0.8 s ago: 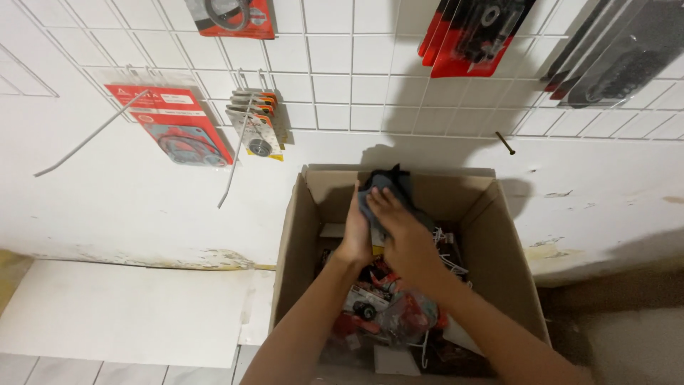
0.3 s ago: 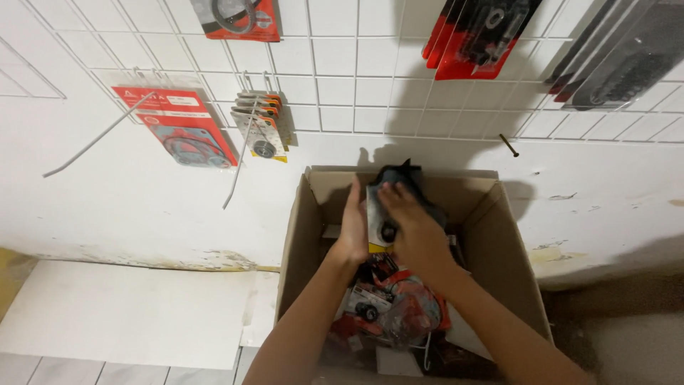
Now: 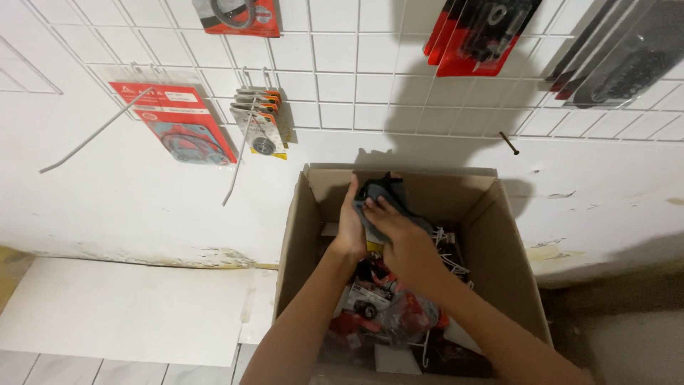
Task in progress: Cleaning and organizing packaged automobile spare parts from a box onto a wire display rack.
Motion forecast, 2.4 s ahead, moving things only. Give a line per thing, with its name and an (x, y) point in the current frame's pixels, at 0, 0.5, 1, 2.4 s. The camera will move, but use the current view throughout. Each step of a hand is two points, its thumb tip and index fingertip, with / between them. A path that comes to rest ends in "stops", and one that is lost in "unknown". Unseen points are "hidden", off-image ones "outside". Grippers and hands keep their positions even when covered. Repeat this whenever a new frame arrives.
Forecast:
dark grey cloth: (389, 206) (410, 192) (400, 197) (379, 238)
white and yellow spare part packet: (375, 229) (383, 224) (367, 208) (352, 207)
left hand: (348, 180)/(374, 191) (351, 179)/(384, 189) (330, 167)/(368, 158) (310, 184)/(330, 170)
right hand: (394, 235)/(365, 207) (406, 223)/(374, 191) (403, 226)/(374, 198) (381, 262)/(359, 231)

